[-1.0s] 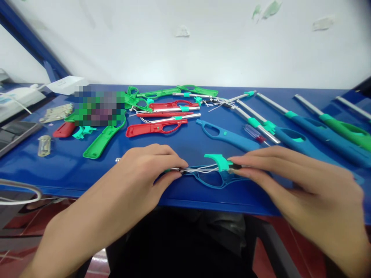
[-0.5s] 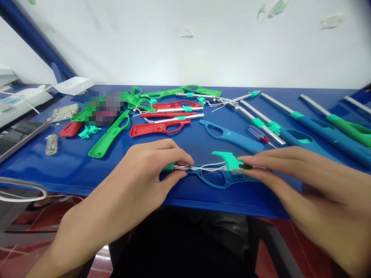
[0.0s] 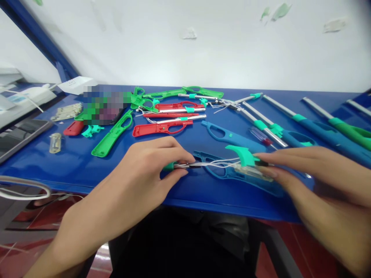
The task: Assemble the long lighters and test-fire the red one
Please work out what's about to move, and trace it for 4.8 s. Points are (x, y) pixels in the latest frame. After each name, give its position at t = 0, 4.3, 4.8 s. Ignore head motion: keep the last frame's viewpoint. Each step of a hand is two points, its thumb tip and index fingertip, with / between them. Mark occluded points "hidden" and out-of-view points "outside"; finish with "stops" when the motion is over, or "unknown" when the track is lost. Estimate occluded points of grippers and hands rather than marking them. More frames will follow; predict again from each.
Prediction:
metal nozzle tube with white wires and black igniter: (184, 165) (188, 152) (189, 154)
teal plastic trigger: (243, 155) (236, 154) (236, 154)
left hand: (184, 165)/(195, 168) (186, 152)/(194, 153) (189, 151)/(198, 152)
right hand: (261, 162)/(255, 166) (299, 162)/(305, 175) (295, 163)/(306, 176)

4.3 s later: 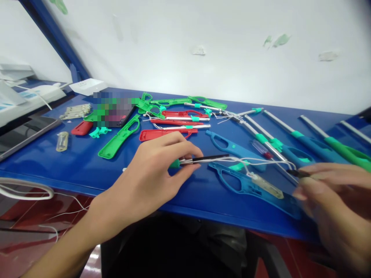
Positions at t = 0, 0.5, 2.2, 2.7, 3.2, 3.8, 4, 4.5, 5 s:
right hand: (299, 177)/(305, 190) (296, 178)/(306, 191) (296, 180)/(305, 180) (295, 182)/(304, 181) (292, 181)/(304, 186) (284, 188)/(300, 195) (286, 188)/(303, 196) (293, 184)/(309, 189) (295, 183)/(312, 189)

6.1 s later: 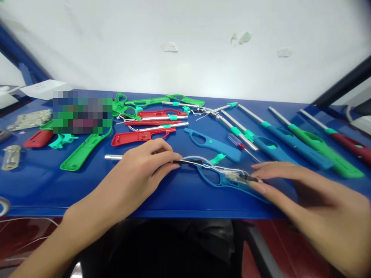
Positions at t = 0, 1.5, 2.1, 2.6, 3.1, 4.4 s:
blue lighter shell half with clear gas tank: (233, 181) (230, 179) (228, 180) (226, 179) (224, 178) (237, 177)
left hand: (176, 160)/(182, 161) (192, 170)/(199, 160) (194, 168)/(197, 168) stops
right hand: (256, 180)/(255, 181) (246, 180)/(242, 184) (251, 184)/(239, 187) (242, 179)/(235, 184) (234, 180)/(228, 186) (252, 177)/(245, 176)

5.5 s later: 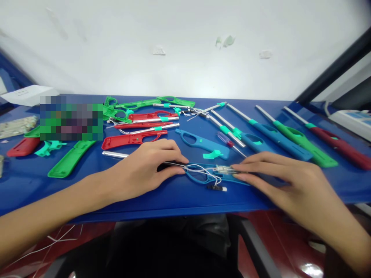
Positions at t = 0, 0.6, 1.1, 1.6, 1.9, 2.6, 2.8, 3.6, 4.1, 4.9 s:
metal nozzle tube with white wires and black igniter: (169, 163) (170, 163) (172, 164) (173, 163) (174, 162) (182, 162) (182, 164) (184, 164) (184, 164) (172, 163)
left hand: (184, 167)/(189, 164) (182, 167)/(189, 163) (181, 165)/(186, 165) (185, 165)/(188, 162) (182, 161)/(185, 166) (181, 158)/(186, 163) (179, 159)/(183, 164) (179, 161)/(185, 165) (181, 158)/(184, 163) (172, 162)/(182, 156)
right hand: (240, 175)/(232, 173) (224, 192)/(225, 187) (232, 181)/(227, 179) (231, 168)/(229, 171) (229, 167)/(229, 169) (233, 166)/(234, 168) (239, 165)/(240, 168) (236, 167)/(236, 171) (235, 172)/(235, 173) (236, 173)/(230, 175)

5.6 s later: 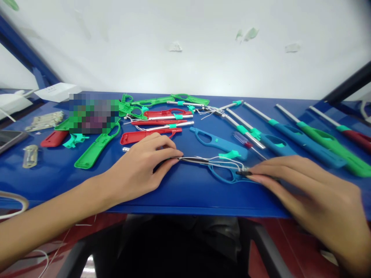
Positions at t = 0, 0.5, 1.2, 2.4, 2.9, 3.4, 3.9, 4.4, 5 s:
metal nozzle tube with white wires and black igniter: (182, 158) (173, 156) (162, 154) (176, 157) (188, 158) (188, 159) (172, 159) (174, 158) (176, 157)
left hand: (176, 156)/(183, 157) (164, 154)/(171, 154) (152, 151)/(161, 151) (171, 153)/(180, 150) (200, 154)/(199, 159) (185, 154)/(186, 161) (179, 159)/(185, 151) (179, 158)/(188, 158) (183, 157)/(191, 157)
right hand: (259, 176)/(250, 175) (260, 179)/(251, 176) (259, 180)/(250, 175) (261, 177)/(250, 176) (259, 178)/(250, 175) (245, 174)/(238, 174) (241, 177)/(235, 176) (249, 175)/(243, 175) (251, 176)/(244, 177)

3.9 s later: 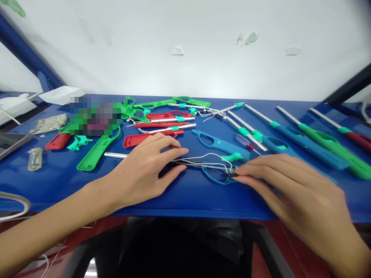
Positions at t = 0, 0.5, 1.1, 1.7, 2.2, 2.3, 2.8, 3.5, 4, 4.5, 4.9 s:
metal nozzle tube with white wires and black igniter: (175, 161) (178, 161) (181, 159) (190, 159) (161, 154) (162, 154) (162, 154) (164, 154) (164, 154) (169, 148) (169, 140)
blue lighter shell half with clear gas tank: (232, 178) (237, 176) (237, 177) (238, 176) (238, 176) (239, 175) (239, 175) (239, 175) (239, 176) (241, 171) (246, 162)
left hand: (182, 162)/(188, 153) (182, 161)/(191, 161) (186, 159)/(193, 159) (209, 164)/(214, 163) (209, 163)/(218, 163) (209, 163)/(218, 164) (215, 170)/(215, 164) (216, 172)/(215, 165) (215, 174)/(220, 164) (210, 171)/(228, 165) (200, 164)/(217, 164)
right hand: (244, 179)/(238, 179) (252, 178)/(247, 177) (254, 179)/(247, 179) (251, 177)/(246, 177) (252, 175)/(246, 178) (252, 176)/(247, 178) (251, 184)/(244, 181) (249, 185)/(240, 180) (247, 185)/(238, 179) (252, 179)/(245, 171) (239, 150)/(233, 152)

